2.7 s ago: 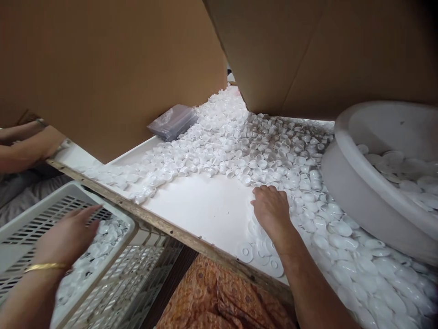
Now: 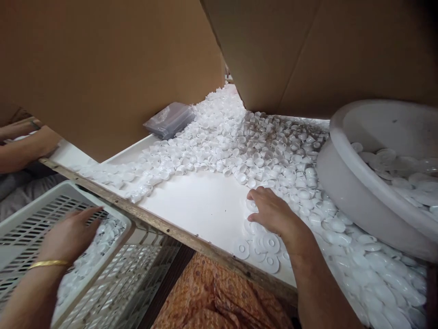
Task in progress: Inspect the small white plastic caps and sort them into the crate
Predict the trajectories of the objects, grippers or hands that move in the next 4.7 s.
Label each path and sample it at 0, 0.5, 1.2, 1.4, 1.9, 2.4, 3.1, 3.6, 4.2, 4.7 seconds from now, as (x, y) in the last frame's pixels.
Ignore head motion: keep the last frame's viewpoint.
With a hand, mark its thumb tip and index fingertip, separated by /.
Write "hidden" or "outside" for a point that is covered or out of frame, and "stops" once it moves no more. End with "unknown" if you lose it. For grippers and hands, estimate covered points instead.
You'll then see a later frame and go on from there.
white plastic cap: hidden hidden (245, 195) (241, 197) (235, 194) (232, 191) (220, 189) (219, 191) (223, 188) hidden
left hand: (104, 212)/(105, 214) (219, 186)/(223, 179) (232, 177)/(232, 174) (226, 180)/(230, 181) (230, 195)/(231, 193) (225, 192)/(228, 185) (220, 191)/(222, 189) (218, 193)/(224, 190) (224, 192)/(226, 191) (94, 218)/(106, 213)
right hand: (250, 217)/(247, 203) (243, 204)/(242, 197) (232, 195)/(235, 194) (239, 182)/(234, 185) (242, 179)/(229, 181) (227, 195)/(225, 177) (224, 197)/(223, 186) (226, 198)/(220, 187) (225, 196)/(223, 187) (230, 217)/(227, 212)

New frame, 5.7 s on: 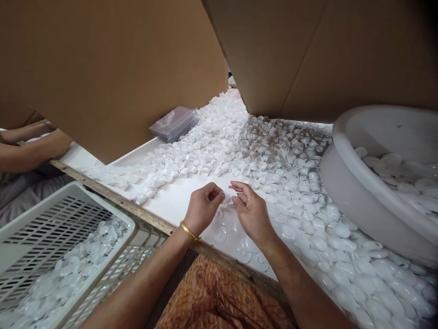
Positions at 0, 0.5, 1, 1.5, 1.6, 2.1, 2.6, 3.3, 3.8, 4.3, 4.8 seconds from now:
white plastic cap: (231, 194) (230, 192) (229, 194) (222, 197) (202, 198) hidden hidden hidden hidden hidden hidden
white plastic cap: hidden hidden hidden hidden (215, 216) (220, 214) (230, 196) (229, 194) (225, 197) (159, 203) hidden
left hand: (223, 195)/(223, 198) (225, 194)/(225, 186) (229, 197)/(234, 196) (229, 198)/(232, 193) (206, 197)/(209, 192) (155, 196)/(161, 190) (207, 181)/(211, 180) (222, 195)/(223, 194) (225, 200)/(230, 199) (159, 205)/(166, 200) (153, 188)/(151, 178)
right hand: (235, 197)/(231, 183) (230, 197)/(230, 177) (231, 202)/(227, 186) (227, 206)/(225, 182) (225, 208)/(221, 184) (220, 221)/(217, 210) (229, 202)/(231, 189) (226, 199)/(227, 188) (227, 204)/(223, 193) (213, 227)/(205, 205) (220, 230)/(216, 230)

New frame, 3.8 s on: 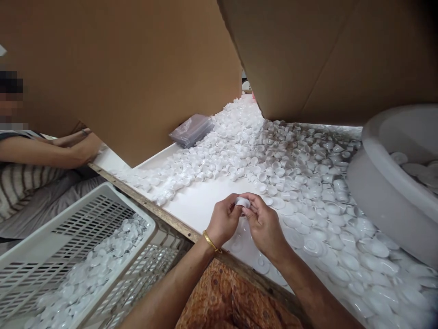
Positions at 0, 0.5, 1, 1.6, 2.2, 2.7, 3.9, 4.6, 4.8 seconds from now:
white plastic cap: (242, 202) (179, 205) hidden hidden hidden hidden hidden hidden hidden
white plastic cap: hidden hidden (237, 235) (243, 211) hidden hidden (240, 205) (239, 208) (243, 208)
left hand: (242, 206)/(247, 204) (179, 207)/(185, 202) (172, 190)/(171, 181) (215, 177)/(216, 171) (241, 137)/(235, 129) (222, 168)/(220, 163) (235, 202)/(238, 204) (240, 212)/(243, 212) (242, 212)/(245, 211)
right hand: (244, 209)/(240, 198) (230, 232)/(222, 209) (237, 236)/(233, 235) (243, 213)/(237, 206) (244, 218)/(231, 208) (249, 211)/(240, 204) (244, 207)/(240, 200) (239, 217)/(241, 204) (239, 219)/(243, 205)

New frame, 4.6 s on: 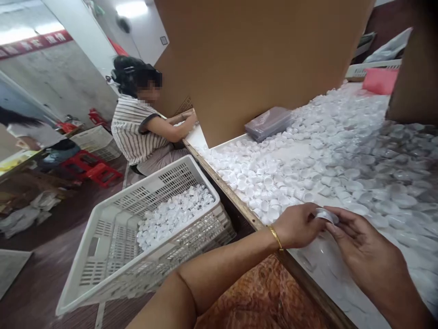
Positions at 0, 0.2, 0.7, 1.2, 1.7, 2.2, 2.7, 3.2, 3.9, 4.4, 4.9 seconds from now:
white plastic cap: (326, 216) (332, 218) (313, 210) hidden hidden hidden hidden hidden hidden hidden hidden
white plastic cap: hidden hidden hidden hidden (341, 233) (328, 217) (334, 214) (352, 218) hidden hidden hidden
white plastic cap: hidden hidden hidden hidden hidden hidden hidden hidden hidden (335, 229) (335, 217)
left hand: (326, 220)/(328, 221) (328, 221)/(331, 223) (312, 211)/(318, 211) (259, 208)/(262, 206) (317, 226)/(321, 228) (317, 213)/(317, 213) (335, 220)/(342, 210) (354, 224)/(359, 219) (286, 214)/(286, 212) (313, 216)/(315, 208) (327, 217)/(325, 214)
right hand: (329, 225)/(329, 212) (330, 227)/(333, 214) (321, 227)/(327, 203) (358, 260)/(363, 257) (348, 237)/(353, 241) (332, 230)/(332, 203) (338, 229)/(344, 195) (356, 227)/(362, 206) (341, 240)/(345, 242) (335, 234)/(337, 232) (345, 220)/(345, 203)

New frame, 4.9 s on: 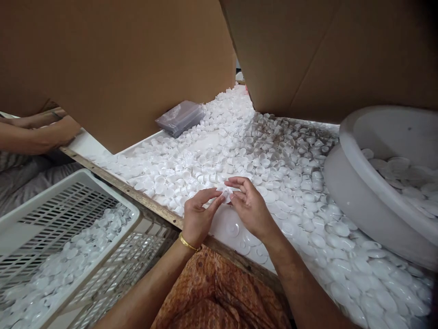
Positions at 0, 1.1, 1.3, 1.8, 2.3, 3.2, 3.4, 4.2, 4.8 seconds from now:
white plastic cap: (227, 195) (226, 193) (227, 194) (185, 189) hidden hidden hidden hidden hidden
left hand: (223, 197)/(222, 194) (227, 199)/(231, 198) (229, 199)/(232, 199) (184, 194)/(186, 186) (208, 201)/(213, 197) (231, 199)/(235, 196) (227, 191)/(225, 180) (223, 200)/(231, 197) (99, 213)/(108, 212)
right hand: (231, 195)/(230, 182) (228, 198)/(228, 188) (229, 197)/(230, 190) (235, 188)/(237, 170) (246, 215)/(246, 210) (231, 188)/(229, 186) (230, 190)/(228, 182) (232, 202)/(225, 191) (234, 235)/(232, 218)

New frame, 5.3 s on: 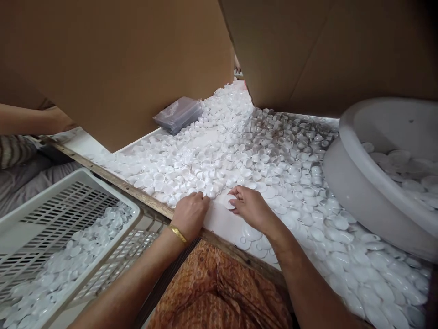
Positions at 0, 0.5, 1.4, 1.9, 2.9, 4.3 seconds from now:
white plastic cap: (231, 200) (222, 196) (225, 194) (129, 203) hidden hidden
left hand: (208, 203)/(209, 209) (217, 196)/(218, 194) (221, 201)/(226, 200) (128, 206)/(136, 197) (226, 202)/(223, 205) (227, 203)/(226, 203)
right hand: (232, 200)/(229, 198) (224, 196)/(220, 190) (224, 201)/(222, 191) (246, 192)/(245, 186) (263, 216)/(262, 205) (249, 195)/(246, 195)

